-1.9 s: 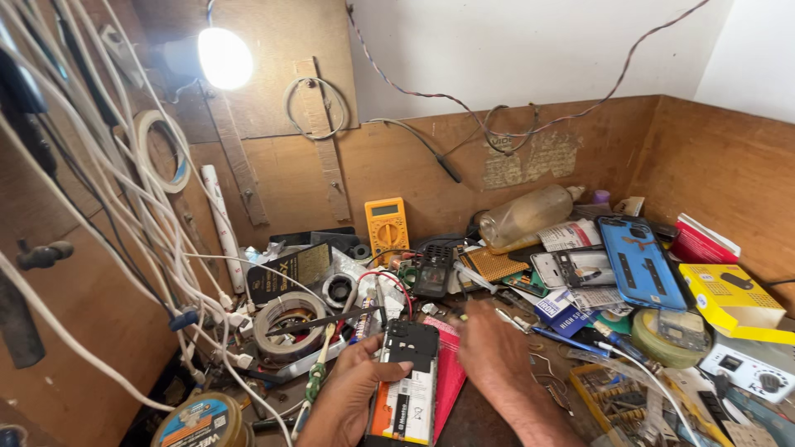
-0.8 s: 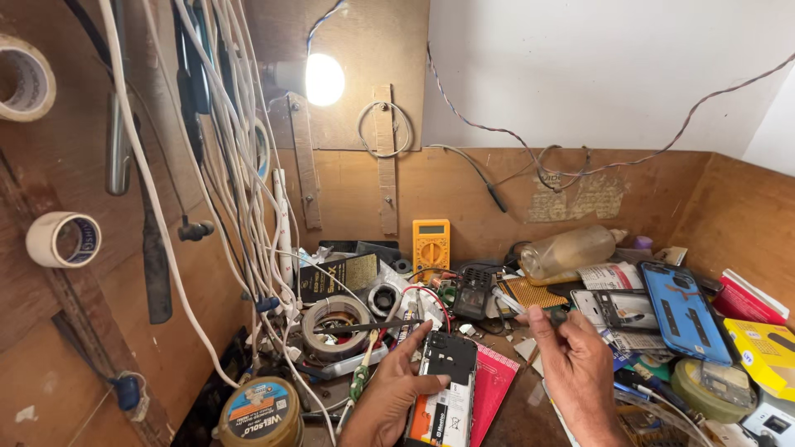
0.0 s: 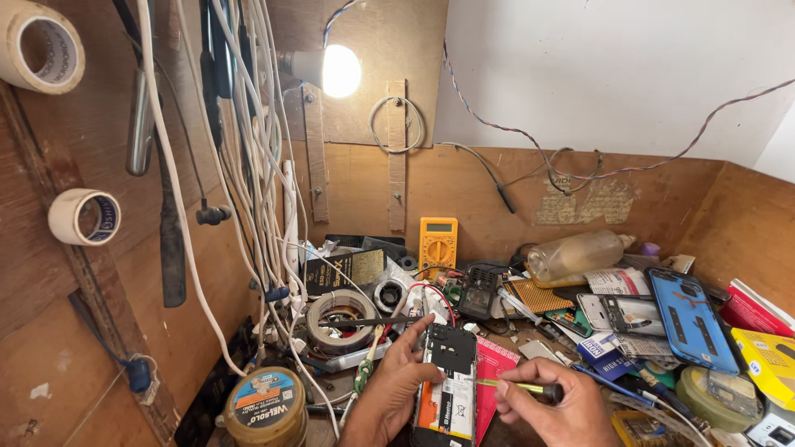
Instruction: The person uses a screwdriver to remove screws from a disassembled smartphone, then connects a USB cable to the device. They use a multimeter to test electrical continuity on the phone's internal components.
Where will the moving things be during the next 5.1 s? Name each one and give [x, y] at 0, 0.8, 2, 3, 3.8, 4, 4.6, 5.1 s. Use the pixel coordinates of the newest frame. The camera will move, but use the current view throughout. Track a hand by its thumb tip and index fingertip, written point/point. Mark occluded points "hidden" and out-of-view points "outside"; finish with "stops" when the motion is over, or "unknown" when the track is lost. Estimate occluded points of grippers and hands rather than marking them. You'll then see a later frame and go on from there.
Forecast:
yellow-green precision screwdriver: [522, 387] [514, 376] [502, 382] [505, 384] [493, 327] [492, 330] [524, 318] [568, 314]
black plastic motherboard cover: [451, 348] [450, 348] [451, 345] [454, 338] [457, 331] [456, 329] [482, 309] [536, 303]
left hand: [441, 381]/[433, 319] [450, 358]/[437, 328] [448, 363]/[439, 322] [444, 350]/[439, 322] [445, 347]/[447, 324] [441, 349]/[445, 323] [443, 367]/[435, 328] [440, 369]/[435, 331]
right hand: [502, 384]/[501, 384] [502, 374]/[510, 375] [488, 381]/[495, 366] [494, 380]/[503, 377] [483, 327]/[489, 356] [480, 332]/[478, 356] [506, 324]/[506, 335] [549, 319]/[545, 332]

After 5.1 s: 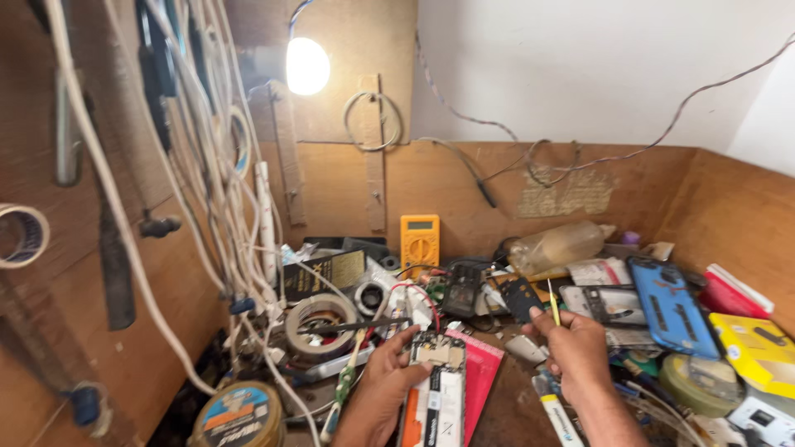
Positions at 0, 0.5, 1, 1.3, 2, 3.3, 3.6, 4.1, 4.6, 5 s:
yellow-green precision screwdriver: [554, 307] [635, 285] [681, 300] [692, 297] [479, 329] [491, 324] [466, 337] stops
black plastic motherboard cover: [522, 298] [599, 279] [674, 299] [670, 300] [676, 304] stops
left hand: [428, 370]/[422, 331] [419, 370]/[417, 334] [421, 371]/[418, 335] [428, 368]/[433, 345] [433, 370]/[428, 327] [436, 371]/[433, 325] stops
right hand: [535, 313]/[532, 326] [609, 294]/[616, 292] [675, 313]/[690, 309] [675, 303]/[688, 298] [464, 338]/[459, 337] [476, 333]/[467, 337] [453, 345]/[451, 339] stops

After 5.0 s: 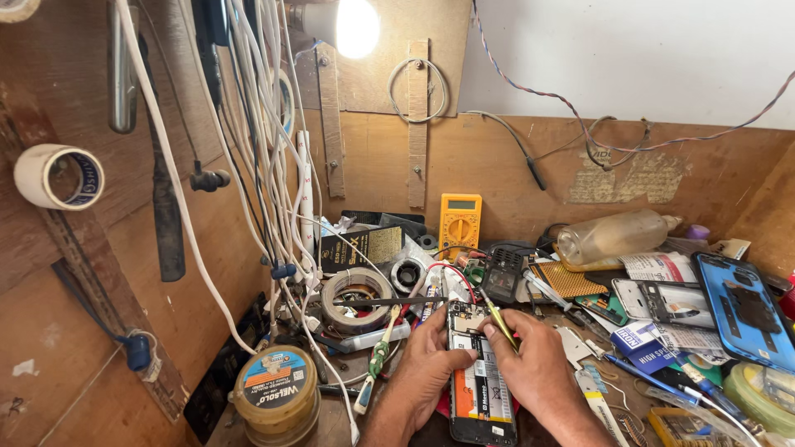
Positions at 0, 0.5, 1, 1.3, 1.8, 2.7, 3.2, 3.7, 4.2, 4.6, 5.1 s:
disassembled smartphone with exposed battery: [478, 374] [479, 374] [478, 376] [478, 373] [476, 367] [480, 361] [480, 362] [480, 363] [486, 363] [493, 363] [494, 358]
yellow-green precision screwdriver: [502, 324] [505, 319] [505, 318] [497, 332] [523, 336] [533, 333] [536, 322] [534, 320] [525, 325] stops
left hand: [475, 357]/[470, 308] [474, 358]/[468, 306] [473, 358]/[470, 309] [466, 355]/[465, 309] [466, 350]/[468, 312] [470, 339]/[470, 298] [469, 340]/[469, 300] [470, 342]/[469, 302] [469, 363]/[475, 301] [476, 366]/[466, 289] [491, 361]/[461, 286]
right hand: [490, 329]/[489, 324] [492, 328]/[489, 327] [491, 325]/[486, 328] [475, 345]/[481, 343] [505, 370]/[499, 360] [516, 363]/[513, 353] [511, 337]/[506, 329] [513, 337]/[507, 329] [509, 340]/[505, 333] [507, 336]/[501, 337] [507, 336]/[500, 339]

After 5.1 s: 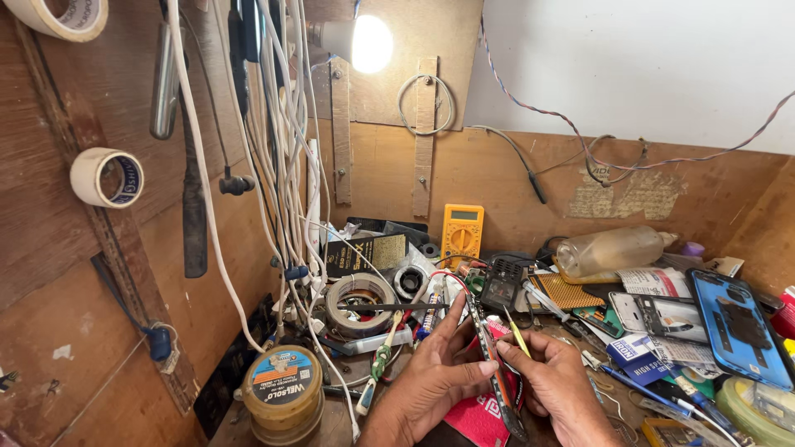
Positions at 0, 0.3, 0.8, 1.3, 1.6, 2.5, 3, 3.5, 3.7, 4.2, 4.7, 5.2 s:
disassembled smartphone with exposed battery: [492, 366] [493, 367] [484, 373] [482, 369] [483, 369] [483, 370] [484, 371] [484, 369] [483, 369] [477, 352] [462, 371] [465, 382]
yellow-green precision screwdriver: [518, 335] [519, 335] [517, 337] [524, 333] [525, 334] [524, 334] [524, 336] [549, 351] [540, 316] [513, 346] [502, 345] [510, 356]
left hand: [489, 368]/[461, 294] [491, 367]/[465, 297] [472, 362]/[472, 315] [469, 356]/[469, 312] [468, 357]/[470, 315] [470, 356]/[472, 313] [469, 356]/[470, 314] [468, 354]/[469, 314] [467, 354]/[469, 315] [457, 332]/[457, 310] [449, 338]/[446, 314] [453, 350]/[455, 328]
right hand: [505, 345]/[498, 348] [504, 347]/[498, 346] [501, 346]/[497, 345] [504, 344]/[501, 338] [504, 345]/[501, 338] [501, 349]/[503, 342] [500, 352]/[500, 343] [546, 321]/[525, 332] [548, 321]/[539, 323] [511, 351]/[514, 335] [510, 354]/[514, 341] [508, 357]/[514, 344]

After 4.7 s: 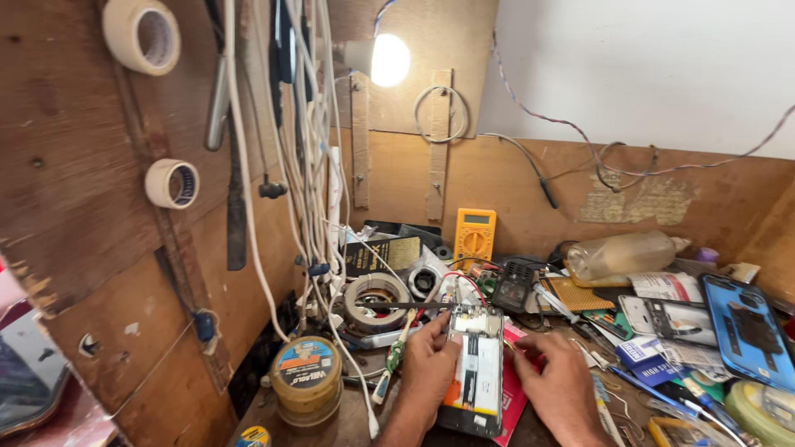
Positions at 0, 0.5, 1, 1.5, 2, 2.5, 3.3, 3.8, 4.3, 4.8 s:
disassembled smartphone with exposed battery: [473, 370] [476, 381] [484, 386] [491, 391] [496, 391] [498, 383] [495, 368] stops
yellow-green precision screwdriver: [513, 346] [521, 357] [528, 339] [534, 335] [551, 347] [573, 335] [579, 341] [564, 351] [562, 352] [553, 373]
left hand: [461, 338]/[458, 315] [465, 349]/[467, 329] [467, 354]/[456, 312] [468, 379]/[464, 335] [516, 412]/[463, 342] [510, 411]/[467, 330] [506, 401]/[465, 310] stops
right hand: [521, 355]/[525, 342] [519, 358]/[525, 346] [541, 353]/[541, 338] [542, 341]/[545, 350] [542, 353]/[539, 362] [568, 347]/[571, 328] [570, 351]/[588, 318] [558, 354]/[555, 334] [555, 352]/[550, 336] [554, 353]/[548, 337]

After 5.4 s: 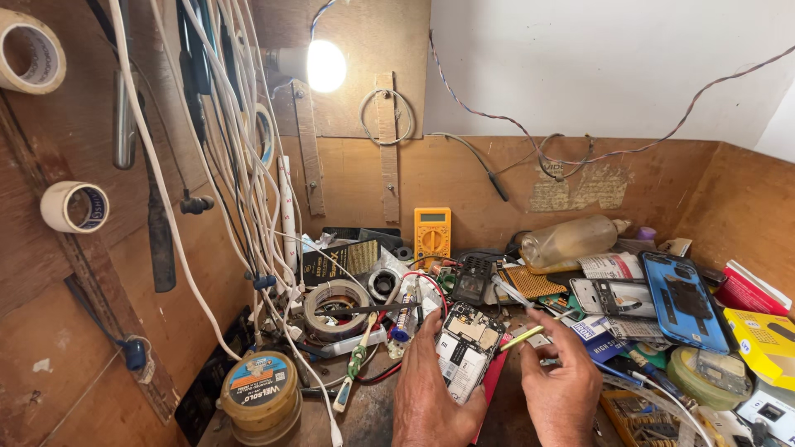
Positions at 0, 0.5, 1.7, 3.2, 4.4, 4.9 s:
disassembled smartphone with exposed battery: [465, 358] [466, 358] [462, 375] [474, 377] stops
yellow-green precision screwdriver: [524, 335] [527, 336] [551, 357] [566, 354] stops
left hand: [475, 390]/[428, 311] [480, 391]/[427, 312] [482, 406]/[424, 333] [522, 392]/[440, 348] [98, 392]/[2, 364] [84, 389]/outside
right hand: [524, 346]/[534, 310] [525, 344]/[541, 324] [538, 334]/[546, 321] [574, 349]/[608, 362] outside unknown

